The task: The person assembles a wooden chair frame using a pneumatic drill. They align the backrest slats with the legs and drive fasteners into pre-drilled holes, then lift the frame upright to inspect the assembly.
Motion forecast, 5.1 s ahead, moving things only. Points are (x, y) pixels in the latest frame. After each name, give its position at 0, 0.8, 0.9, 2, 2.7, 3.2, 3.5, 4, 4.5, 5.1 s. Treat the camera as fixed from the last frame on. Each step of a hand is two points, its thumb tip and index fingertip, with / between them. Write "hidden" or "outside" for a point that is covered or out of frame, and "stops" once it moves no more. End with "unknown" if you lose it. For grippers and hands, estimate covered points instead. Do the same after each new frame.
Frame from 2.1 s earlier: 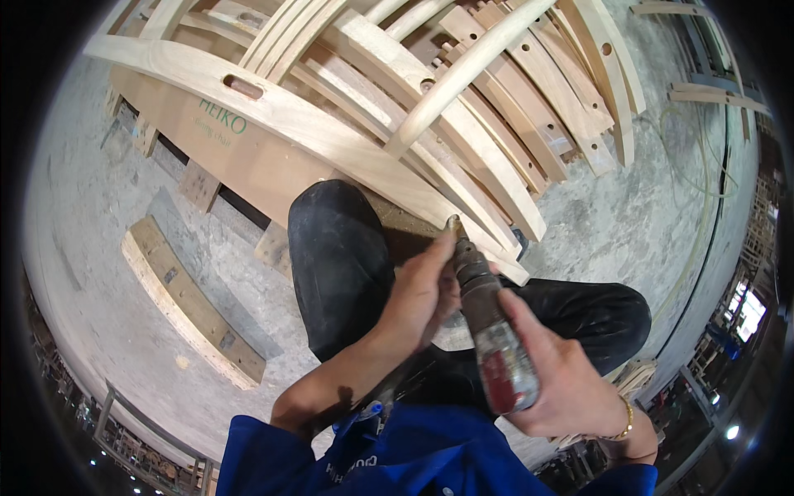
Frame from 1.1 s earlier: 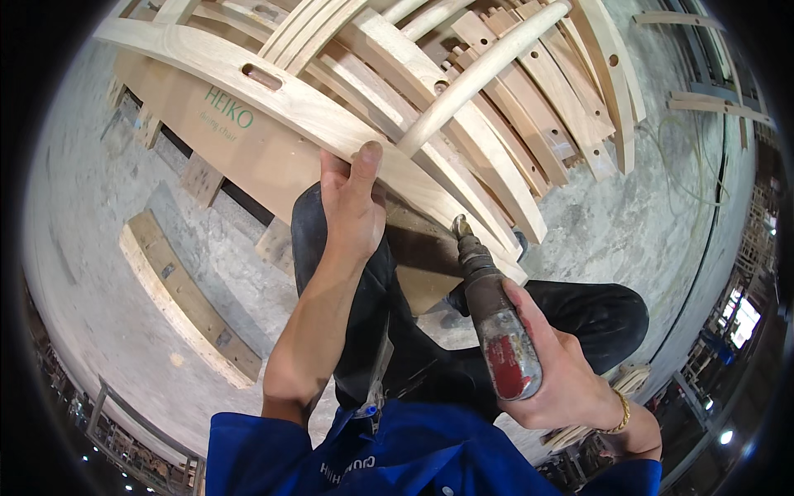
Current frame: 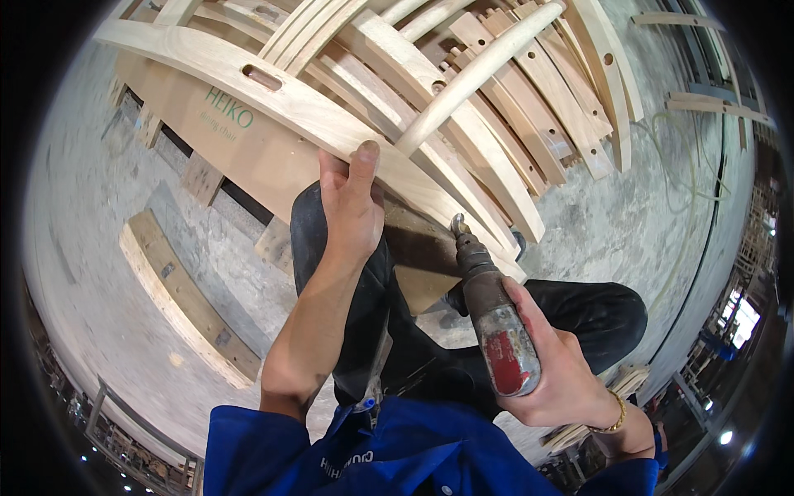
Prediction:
red and grey pneumatic drill: (493, 316) (503, 312) (503, 311) (501, 311) (494, 308) (496, 309) (506, 315) (546, 318) (508, 322) (506, 327)
left hand: (360, 141)/(352, 119) (359, 146)/(353, 123) (355, 145)/(353, 122) (325, 144)/(372, 125) (319, 151)/(365, 133) (322, 147)/(365, 129) (316, 143)/(368, 123) (326, 139)/(367, 117) (329, 158)/(345, 138) (519, 420)/(554, 316)
right hand: (498, 389)/(509, 276) (500, 391)/(516, 281) (500, 391)/(516, 281) (502, 389)/(513, 276) (502, 387)/(506, 274) (501, 386)/(507, 271) (506, 398)/(518, 281) (534, 406)/(563, 287) (503, 402)/(525, 294) (499, 401)/(512, 331)

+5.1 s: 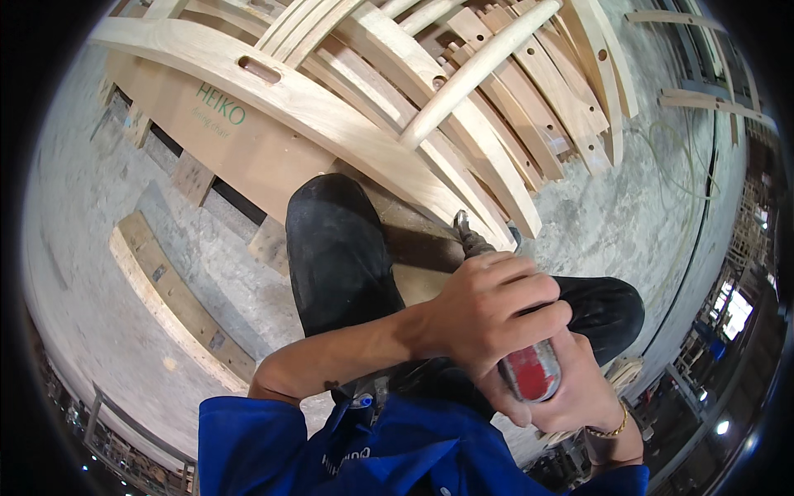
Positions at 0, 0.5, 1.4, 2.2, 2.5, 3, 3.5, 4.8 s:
red and grey pneumatic drill: (511, 325) (504, 330) (508, 324) (495, 311) (495, 309) (491, 312) (468, 307) (500, 308)
wooden chair back frame: (316, 17) (316, 17) (316, 17) (315, 19) (319, 14) (316, 19) outside (318, 13)
left hand: (528, 417)/(559, 313) (531, 419)/(553, 307) (498, 274)/(501, 264) (391, 161)/(375, 140) (390, 161)/(374, 138) (387, 157)/(371, 134) (336, 153)/(338, 137) (426, 162)/(417, 158)
right hand: (506, 399)/(517, 329) (530, 391)/(525, 336) (547, 382)/(514, 284) (503, 379)/(509, 266) (501, 377)/(507, 265) (498, 380)/(500, 269) (490, 373)/(485, 269) (504, 377)/(505, 263)

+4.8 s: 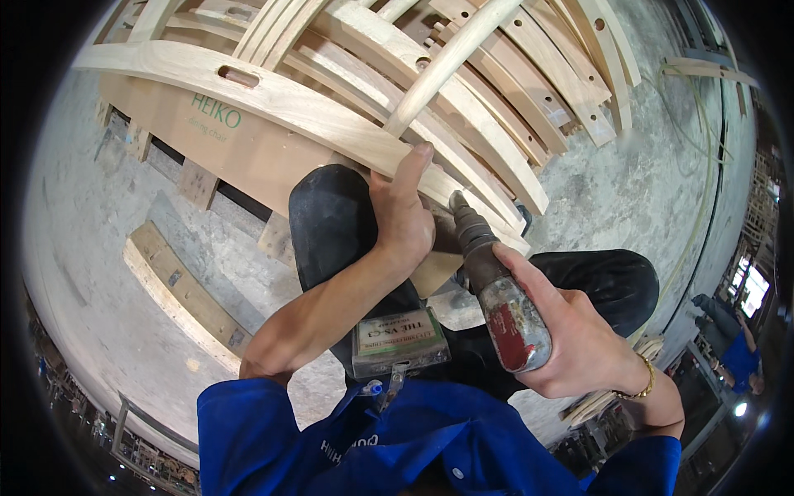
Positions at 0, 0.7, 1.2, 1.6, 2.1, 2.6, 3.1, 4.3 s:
red and grey pneumatic drill: (499, 288) (511, 288) (715, 208) (713, 197) (716, 215) (694, 195) (691, 183) (719, 193)
wooden chair back frame: (285, 12) outside outside outside outside outside outside outside
left hand: (416, 143)/(408, 140) (416, 140)/(414, 137) (428, 214)/(393, 155) (478, 275)/(490, 246) (416, 95)/(396, 67) (361, 150)/(348, 125) (368, 130)/(352, 103) (457, 376)/(497, 322)
right hand: (507, 360)/(501, 240) (529, 354)/(517, 238) (696, 236)/(733, 189) (689, 209)/(722, 180) (704, 218)/(708, 196) (674, 243)/(699, 164) (672, 218)/(721, 169) (725, 186)/(722, 174)

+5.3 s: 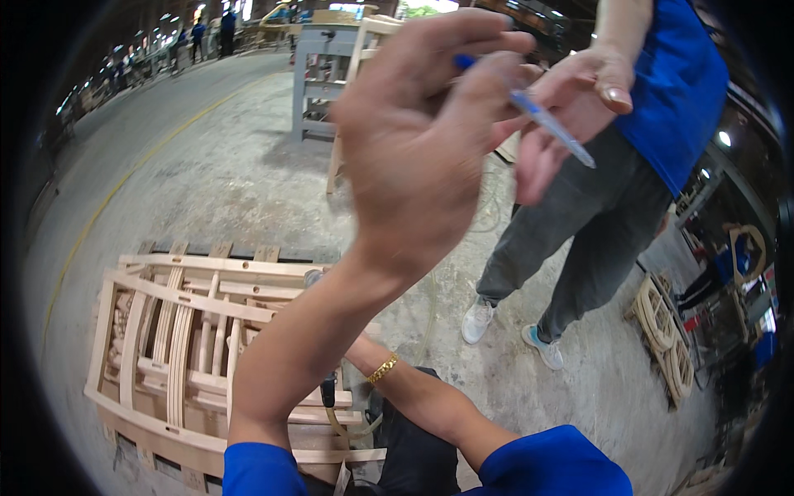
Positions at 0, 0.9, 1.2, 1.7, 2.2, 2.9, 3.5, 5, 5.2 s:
red and grey pneumatic drill: (318, 285) (320, 281) (327, 259) (321, 254) (296, 253) (305, 275) (294, 261) (296, 275) (295, 276)
wooden chair back frame: (179, 362) (179, 362) (179, 362) (179, 362) (179, 362) (179, 362) (179, 362) (172, 354) (175, 346)
left hand: (494, 51)/(501, 21) (339, 303)/(307, 273) (340, 268)/(313, 243) (325, 259)/(302, 237) (308, 281)/(296, 240) (302, 309)/(306, 279) (297, 297)/(297, 256) (226, 275)/(227, 278) (226, 275)/(227, 280)
right hand: (292, 290)/(307, 262) (338, 292)/(330, 280) (346, 268)/(337, 256) (348, 256)/(329, 243) (297, 265)/(300, 253) (312, 280)/(308, 247) (301, 272)/(297, 255) (310, 274)/(290, 269) (315, 271)/(283, 269)

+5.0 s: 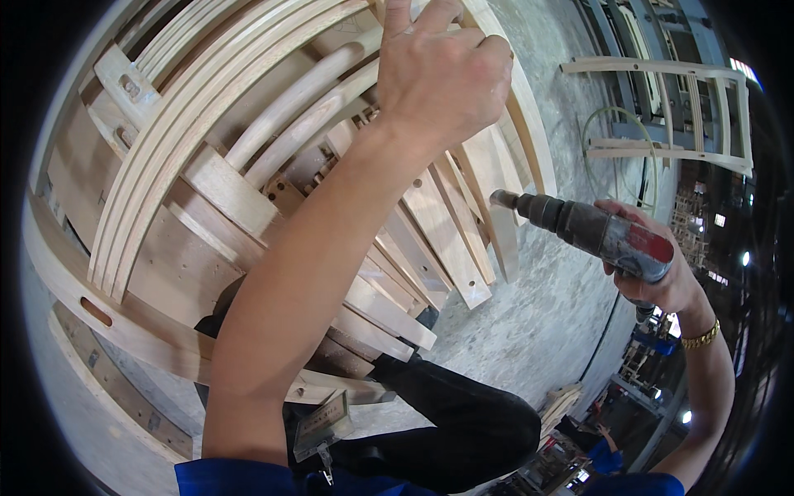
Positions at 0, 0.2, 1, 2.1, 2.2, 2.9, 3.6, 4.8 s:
red and grey pneumatic drill: (600, 233) (603, 236) (606, 233) (601, 234) (601, 234) (601, 230) (600, 233) (568, 304)
wooden chair back frame: (186, 105) (211, 86) (212, 80) stops
left hand: (509, 61)/(495, 61) (506, 59)/(494, 65) (492, 55)/(482, 49) (502, 65)/(488, 70) (501, 65)/(488, 70) (505, 59)/(491, 61) (502, 59)/(488, 58) (510, 172)/(505, 140)
right hand: (628, 288)/(598, 207) (628, 285)/(600, 203) (624, 279)/(595, 201) (622, 273)/(602, 201) (622, 274)/(602, 202) (625, 277)/(597, 199) (619, 278)/(595, 201) (543, 315)/(575, 295)

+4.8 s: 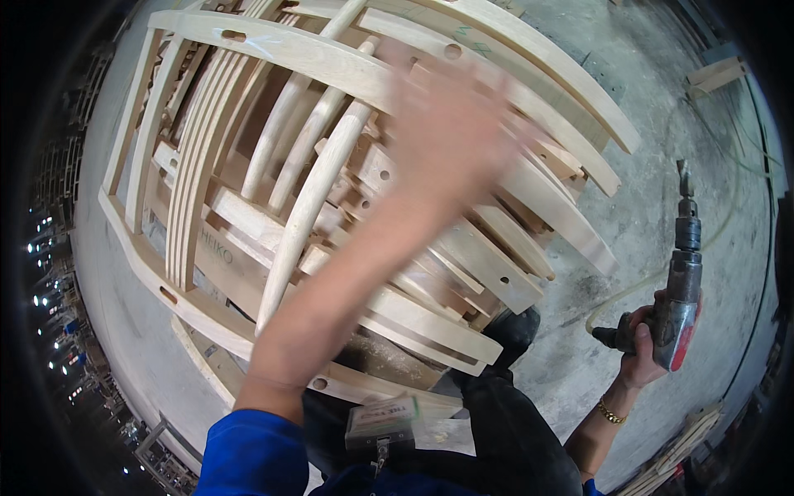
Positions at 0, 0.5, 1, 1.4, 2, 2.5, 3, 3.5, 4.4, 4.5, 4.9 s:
red and grey pneumatic drill: (677, 304) (704, 294) (636, 294) (610, 297) (612, 314) stops
wooden chair back frame: (205, 143) (205, 143) (205, 143) (205, 143) (205, 143) (164, 188) hidden hidden hidden hidden hidden
left hand: (525, 120)/(503, 83) (511, 248)/(521, 195) (499, 221)/(475, 147) (461, 207)/(471, 150) (154, 282)/(121, 271) (208, 301)/(228, 289) unknown
right hand: (641, 322)/(692, 289) (667, 321)/(715, 289) (622, 307)/(651, 289) (595, 308)/(624, 289) (631, 262)/(647, 237) (278, 162)/(360, 82) unknown

